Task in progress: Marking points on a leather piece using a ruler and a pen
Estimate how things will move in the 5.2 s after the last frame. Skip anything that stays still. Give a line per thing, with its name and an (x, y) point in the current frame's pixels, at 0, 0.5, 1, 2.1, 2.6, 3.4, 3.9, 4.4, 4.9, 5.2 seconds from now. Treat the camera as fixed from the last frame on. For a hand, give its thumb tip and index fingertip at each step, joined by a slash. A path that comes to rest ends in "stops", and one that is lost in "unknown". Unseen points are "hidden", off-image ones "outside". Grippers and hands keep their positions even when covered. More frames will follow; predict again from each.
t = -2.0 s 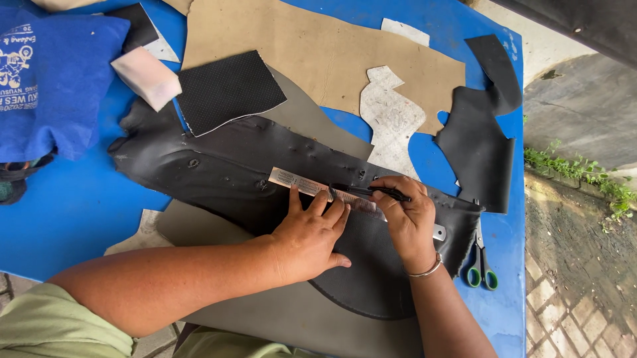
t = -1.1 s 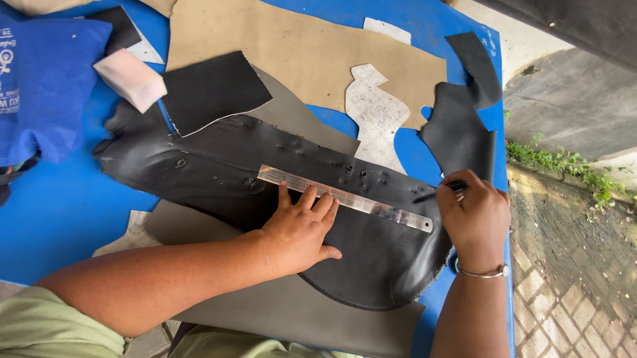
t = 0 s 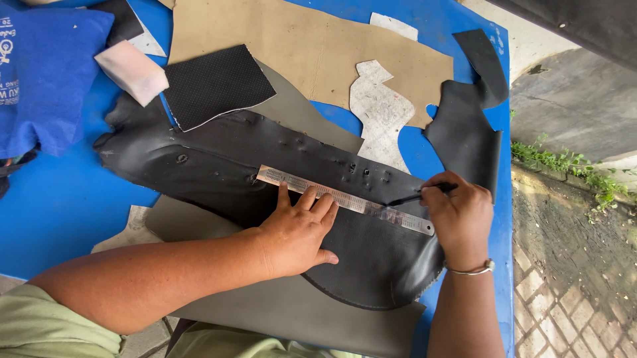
black pen: (421, 195) (438, 190) (348, 183) (441, 191) (354, 188) (457, 206) (359, 188) (388, 193) (451, 213) (382, 189)
left hand: (335, 259)/(332, 205) (336, 258)/(332, 205) (333, 265)/(334, 208) (340, 262)/(339, 212) (338, 265)/(336, 210) (335, 263)/(334, 209) (333, 270)/(334, 215) (328, 268)/(333, 214) (329, 269)/(332, 214) (336, 273)/(338, 213)
right hand: (431, 191)/(426, 191) (446, 190)/(440, 186) (357, 182)/(350, 178) (451, 190)/(442, 185) (362, 187)/(356, 182) (468, 204)/(463, 200) (367, 190)/(357, 182) (393, 190)/(385, 187) (461, 206)/(458, 205) (390, 192)/(383, 183)

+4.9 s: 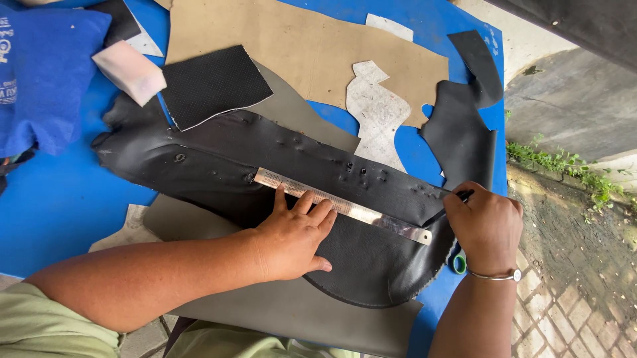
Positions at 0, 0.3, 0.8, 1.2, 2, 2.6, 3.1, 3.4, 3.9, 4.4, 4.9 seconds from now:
black pen: (447, 210) (379, 187) (362, 191) (420, 202) (354, 193) (447, 213) (340, 186) (348, 188) (452, 215) (379, 193) (397, 202)
left hand: (327, 266)/(330, 212) (333, 271)/(335, 211) (331, 270)/(331, 214) (328, 268)/(331, 213) (327, 277)/(330, 220) (325, 273)/(330, 219) (329, 274)/(333, 219) (329, 275)/(333, 220) (333, 277)/(334, 217) (330, 281)/(330, 227) (337, 276)/(335, 219)
right hand: (456, 203)/(453, 203) (386, 190)/(379, 180) (370, 187)/(364, 184) (426, 200)/(421, 200) (361, 194)/(355, 185) (456, 209)/(447, 206) (349, 187)/(344, 175) (348, 189)/(343, 182) (467, 205)/(452, 207) (384, 195)/(375, 185) (404, 199)/(397, 195)

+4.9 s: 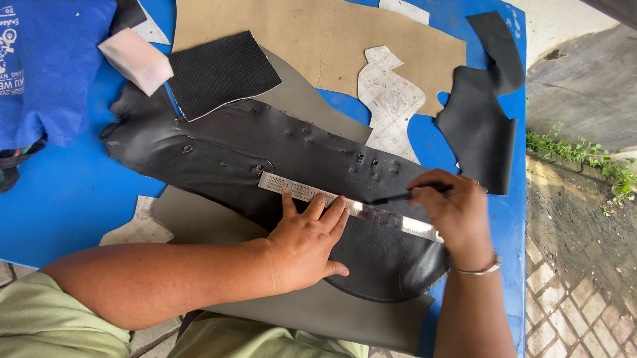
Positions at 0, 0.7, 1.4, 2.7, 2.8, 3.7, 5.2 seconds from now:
black pen: (409, 195) (381, 186) (467, 209) (444, 197) (408, 194) (463, 209) (357, 199)
left hand: (345, 270)/(343, 212) (346, 274)/(348, 213) (345, 273)/(346, 214) (339, 281)/(343, 225) (340, 284)/(342, 228) (341, 285)/(344, 226) (339, 291)/(345, 229)
right hand: (416, 191)/(409, 187) (387, 186)/(382, 180) (479, 201)/(466, 206) (446, 199)/(439, 191) (414, 198)/(403, 188) (467, 211)/(456, 208) (360, 202)/(354, 194)

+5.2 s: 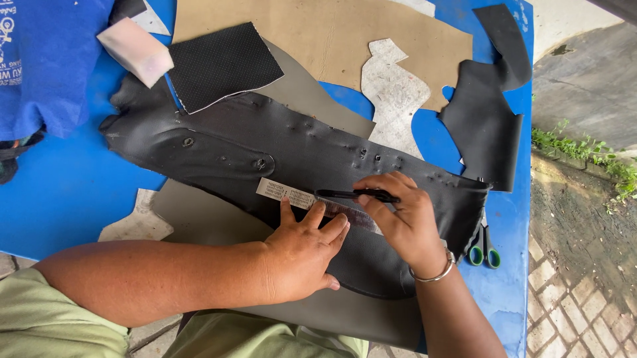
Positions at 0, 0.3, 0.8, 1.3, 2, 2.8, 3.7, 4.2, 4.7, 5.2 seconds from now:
steel ruler: (351, 216) (351, 215) (351, 217) (351, 219) (353, 220) (356, 214) (352, 203) stops
black pen: (358, 195) (397, 202) (461, 221) (369, 196) (468, 210) (432, 229) (445, 203) (323, 161) (364, 177) (464, 214)
left hand: (339, 287)/(345, 225) (338, 285)/(345, 224) (337, 286)/(344, 224) (336, 289)/(347, 225) (336, 281)/(346, 227) (338, 280)/(359, 227) (355, 271)/(351, 209) (352, 268)/(350, 213) stops
right hand: (361, 197)/(355, 190) (402, 200)/(396, 198) (474, 211)/(458, 215) (373, 193)/(367, 191) (471, 211)/(455, 214) (382, 236)/(381, 231) (426, 194)/(430, 167) (324, 149)/(324, 149) (365, 165)/(366, 166) (474, 203)/(478, 206)

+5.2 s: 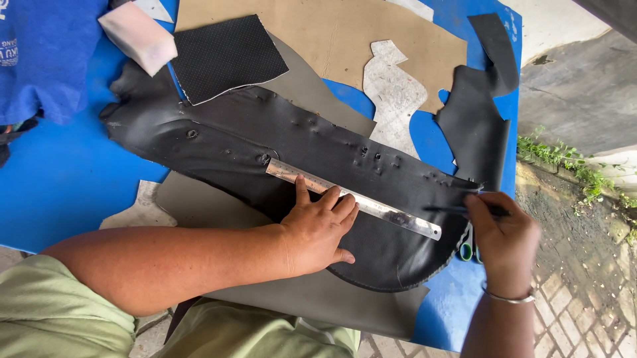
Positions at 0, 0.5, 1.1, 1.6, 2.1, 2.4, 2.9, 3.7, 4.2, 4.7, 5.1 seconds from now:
black pen: (463, 210) (327, 159) (476, 225) (376, 177) (470, 213) (475, 213) (484, 224) (483, 216) (475, 208) (434, 213) (442, 211)
right hand: (473, 200)/(475, 202) (329, 150)/(330, 149) (487, 213)/(485, 216) (377, 163)/(378, 165) (482, 200)/(478, 206) (481, 198)/(482, 202) (496, 207)/(486, 205) (491, 202)/(484, 199) (482, 192)/(477, 187) (392, 222)/(393, 208) (389, 222)/(392, 219)

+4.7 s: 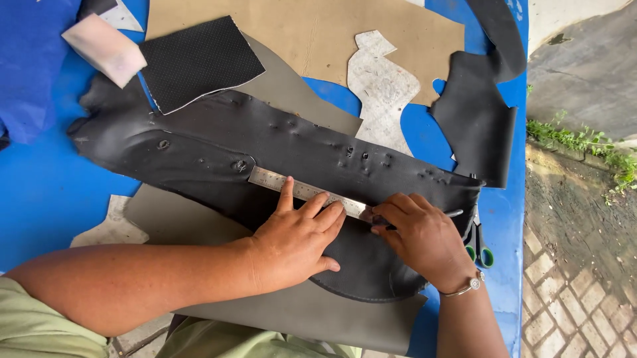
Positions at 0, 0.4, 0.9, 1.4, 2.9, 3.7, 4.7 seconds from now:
steel ruler: (343, 205) (345, 205) (351, 197) (351, 192) stops
black pen: (423, 219) (434, 216) (436, 211) (433, 203) (414, 183) (473, 191) (491, 196)
left hand: (335, 267)/(342, 213) (337, 267)/(342, 214) (341, 260)/(347, 198) (349, 258)/(345, 195) (345, 253)/(339, 200) stops
right hand: (378, 229)/(378, 214) (377, 229)/(381, 225) (389, 213)/(382, 206) (385, 204)/(380, 192) (432, 155)/(419, 172) (500, 168)/(482, 179) (523, 163)/(500, 179)

